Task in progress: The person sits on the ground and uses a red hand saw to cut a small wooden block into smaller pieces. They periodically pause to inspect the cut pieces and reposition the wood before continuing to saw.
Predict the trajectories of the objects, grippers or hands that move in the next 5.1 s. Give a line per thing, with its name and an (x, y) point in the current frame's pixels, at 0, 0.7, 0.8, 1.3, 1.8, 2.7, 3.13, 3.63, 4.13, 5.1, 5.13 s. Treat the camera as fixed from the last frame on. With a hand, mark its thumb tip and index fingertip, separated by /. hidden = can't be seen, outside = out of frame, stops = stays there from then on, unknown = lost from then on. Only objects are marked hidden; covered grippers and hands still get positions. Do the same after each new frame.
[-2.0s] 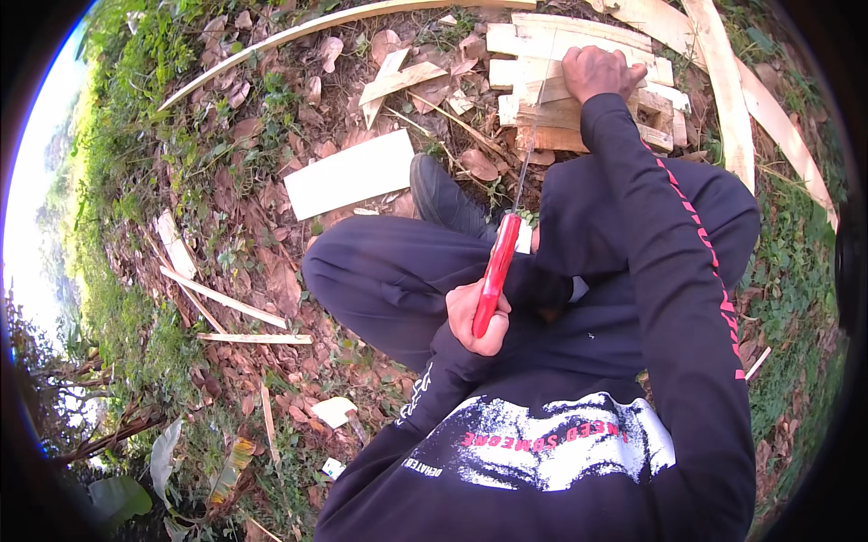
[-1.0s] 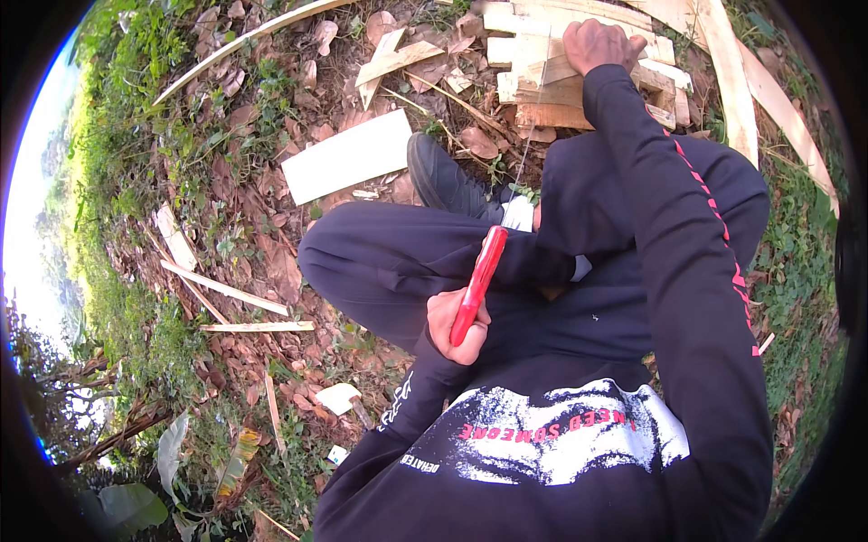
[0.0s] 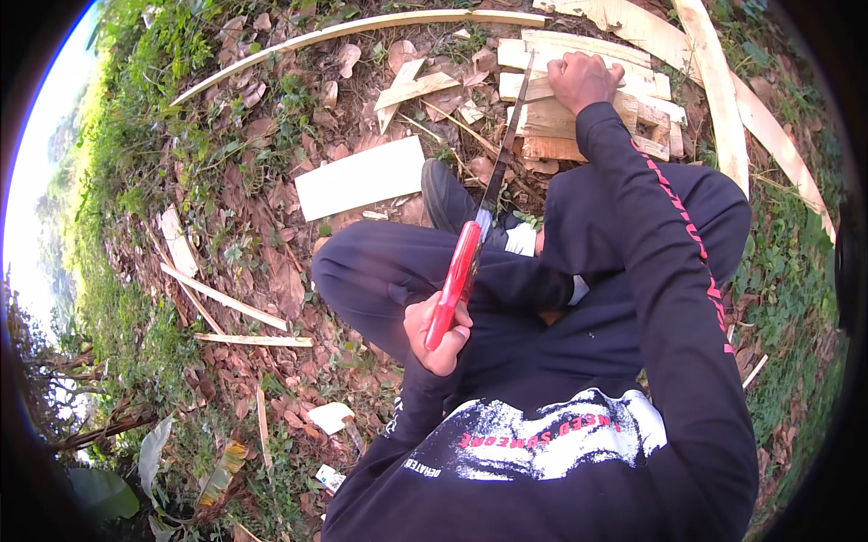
hand saw with red handle: (488, 206) (418, 169) (421, 172) (509, 136) (515, 133) (505, 173) (509, 123) (508, 157) (508, 148) (499, 170) (502, 169)
left hand: (461, 332)/(464, 321) (433, 323)/(452, 273) (432, 306)/(445, 297) (508, 193)/(519, 227) (515, 196)/(526, 233) (490, 238)/(495, 274) (505, 193)/(510, 231) (499, 212)/(506, 248) (499, 210)/(509, 245) (489, 230)/(499, 261) (493, 221)/(501, 254)
right hand: (557, 63)/(569, 73) (555, 59)/(573, 52) (546, 44)/(563, 42) (552, 54)/(569, 64) (555, 54)/(567, 62) (559, 53)/(565, 55) (558, 56)/(567, 58) (561, 55)/(568, 58) (560, 55)/(567, 56) (561, 52)/(568, 52) (565, 50)/(571, 49)

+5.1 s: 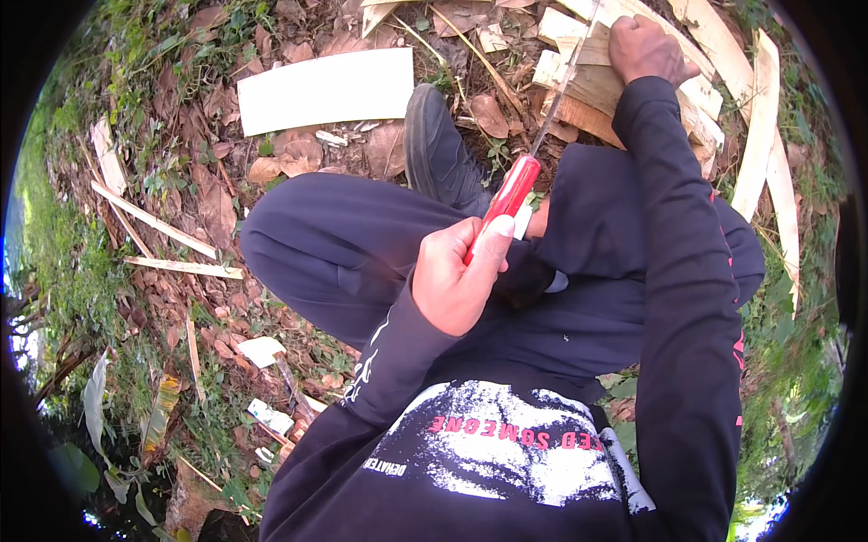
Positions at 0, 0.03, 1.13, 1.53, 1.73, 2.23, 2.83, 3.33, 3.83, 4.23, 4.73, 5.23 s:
hand saw with red handle: (540, 138) (545, 138) (581, 63) (584, 61) (571, 103) (577, 90) (474, 83) (568, 85) (559, 88) (570, 82) (588, 52) (549, 116)
short wooden slat with angled end: (604, 50) (604, 52) (613, 50) (613, 55) (610, 58) (613, 42) (614, 50) (622, 56) (620, 57) (624, 61) (628, 64) (622, 56)
left hand: (505, 218)/(502, 256) (513, 206)/(506, 246) (553, 133)/(535, 178) (554, 141)/(543, 189) (541, 174)/(532, 217) (557, 179)/(545, 227) (446, 176)/(453, 226) (532, 166)/(519, 211) (526, 167)/(511, 216) (542, 152)/(525, 202) (568, 138)/(547, 176) (525, 195)/(514, 236)
right hand: (636, 22)/(637, 23) (641, 21)/(642, 22) (639, 24)/(641, 34) (638, 22)/(643, 33) (637, 22)/(642, 34) (643, 23)/(645, 34) (646, 26)/(645, 26) stops

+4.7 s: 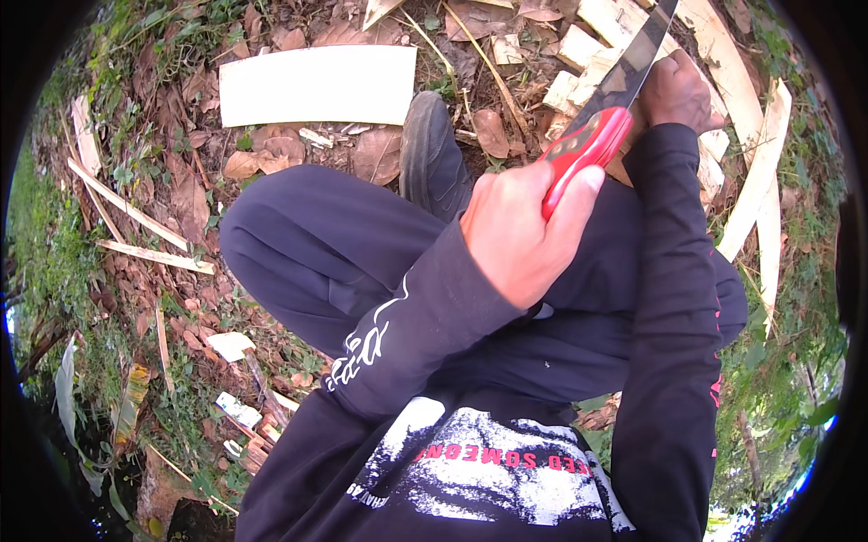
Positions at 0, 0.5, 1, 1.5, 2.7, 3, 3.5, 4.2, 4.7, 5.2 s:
hand saw with red handle: (616, 95) (563, 165) (613, 97) (548, 178) (454, 66) (470, 66) (506, 74) (571, 127) (552, 142) (549, 144)
short wooden slat with angled end: (637, 92) (632, 82) (640, 84) (631, 81) (643, 84) (650, 96) (650, 85) (630, 81) (625, 84) (619, 84)
left hand: (579, 190)/(548, 224) (527, 256)/(507, 289) (569, 193)/(529, 237) (517, 266)/(496, 301) (453, 163)/(459, 187) (469, 165)/(469, 192) (501, 190)/(490, 200) (510, 213)/(499, 255) (480, 224)/(469, 268) (473, 220)/(457, 267)
right hand: (670, 62)/(661, 62) (670, 60)/(661, 59) (674, 61)/(664, 61) (673, 58)/(662, 56) (679, 65)/(670, 68) (667, 61)/(667, 70) (669, 87)/(685, 78) (644, 63)/(648, 84) stops

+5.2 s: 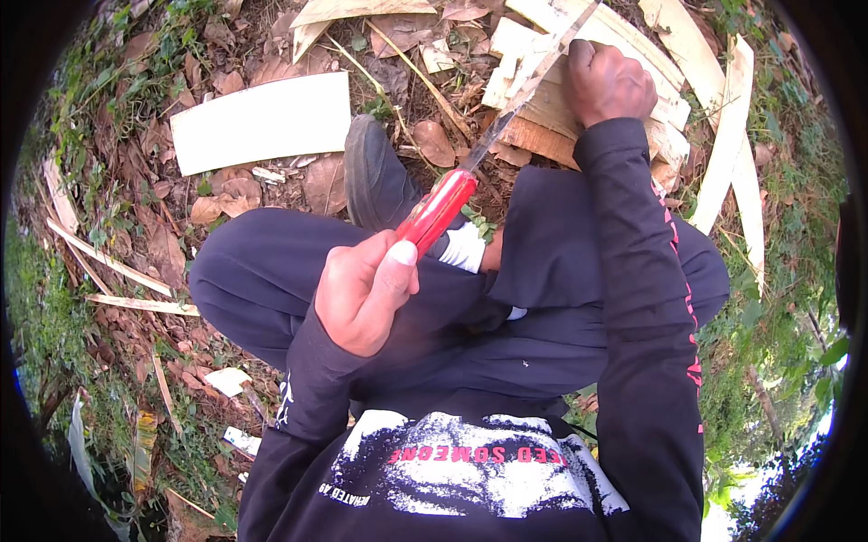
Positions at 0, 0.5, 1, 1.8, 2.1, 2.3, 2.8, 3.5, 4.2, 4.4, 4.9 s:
hand saw with red handle: (480, 152) (482, 160) (461, 186) (329, 127) (342, 137) (356, 141) (396, 143) (562, 110) (581, 123) (581, 124) (587, 120)
short wooden slat with angled end: (562, 70) (561, 68) (559, 66) (580, 76) (616, 92) (610, 89) (590, 115) (591, 91) hidden hidden hidden
left hand: (409, 244)/(407, 290) (407, 260)/(404, 305) (385, 278)/(384, 319) (338, 287)/(346, 274) (335, 268)/(352, 274) (338, 267)/(360, 278) (375, 257)/(401, 279) (537, 225)/(521, 239) (561, 240)/(539, 255) (559, 241)/(540, 255) (569, 240)/(551, 254)
right hand: (580, 46)/(589, 61) (585, 42)/(592, 62) (585, 41)/(587, 55) (578, 84)/(603, 57) (606, 103)/(627, 73) (607, 97)/(630, 63) (587, 115)/(594, 79) (608, 62)/(603, 66) (594, 87)/(606, 71) (594, 86)/(609, 70) (597, 87)/(611, 65)

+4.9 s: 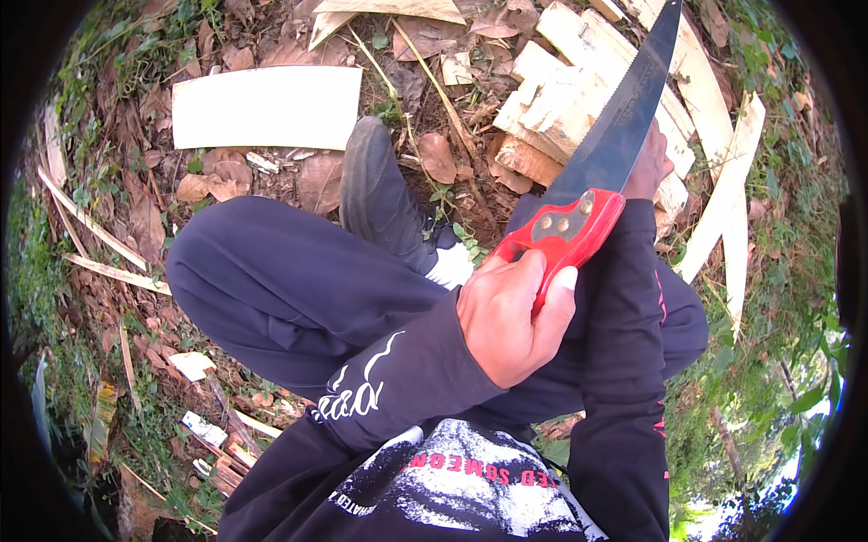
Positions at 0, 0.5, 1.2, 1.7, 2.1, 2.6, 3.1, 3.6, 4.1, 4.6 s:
hand saw with red handle: (604, 160) (605, 170) (581, 163) (416, 66) (422, 73) (446, 97) (447, 88) (444, 84) stops
short wooden slat with angled end: hidden hidden (597, 148) (597, 165) (567, 147) (571, 161) (662, 190) (720, 286) (712, 276) (713, 269)
rough wooden slat with angled ends: (389, 5) (389, 5) (389, 5) (389, 5) (389, 5) (389, 5) (389, 5) (389, 5) (385, 2) (238, 6)
left hand: (566, 277)/(546, 289) (561, 285)/(538, 299) (521, 285)/(501, 301) (439, 165)/(422, 168) (464, 175)/(435, 162) (423, 178)/(412, 158) (435, 164)/(433, 157) (453, 177)/(447, 169) (358, 16)/outside (230, 32)/(259, 20)
right hand: (609, 125)/(627, 105) (602, 120)/(625, 99) (626, 98)/(622, 103) (595, 157)/(606, 152) (540, 180)/(554, 153) (558, 180)/(578, 162) (688, 196)/(685, 176) (740, 271)/(738, 257) (734, 260)/(730, 246) (737, 265)/(726, 243)

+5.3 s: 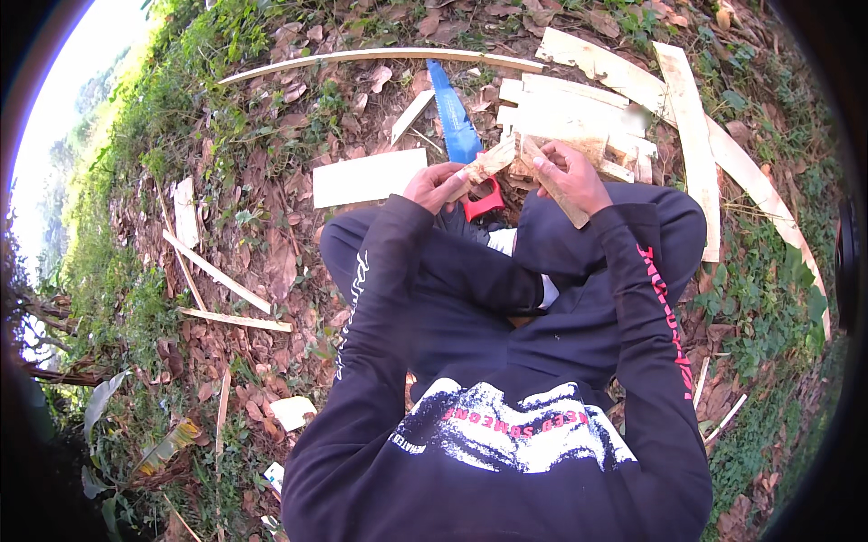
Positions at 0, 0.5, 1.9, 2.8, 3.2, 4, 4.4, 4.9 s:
short wooden slat with angled end: (556, 184) (555, 187) (553, 179) (580, 203) (578, 205) (658, 210) (658, 189) (638, 141)
rough wooden slat with angled ends: (484, 165) (486, 171) (479, 159) (526, 160) (523, 163) (607, 129) (619, 84) (562, 35)
pale wooden slat with pointed end: (411, 115) (411, 115) (411, 115) (411, 115) (411, 115) (423, 103) (384, 100) (450, 95)
left hand: (464, 172)/(471, 173) (470, 176)/(475, 176) (460, 167)/(466, 162) (510, 165)/(526, 143) (509, 169)/(527, 149) (414, 118)/(415, 111) (386, 103)/(388, 105) (453, 108)/(459, 96)
right hand: (538, 161)/(539, 162) (536, 163)/(536, 159) (509, 139)/(509, 143) (552, 152)/(546, 156) (547, 152)/(541, 155) (662, 142)/(652, 134) (676, 115)/(665, 107) (640, 50)/(631, 50)

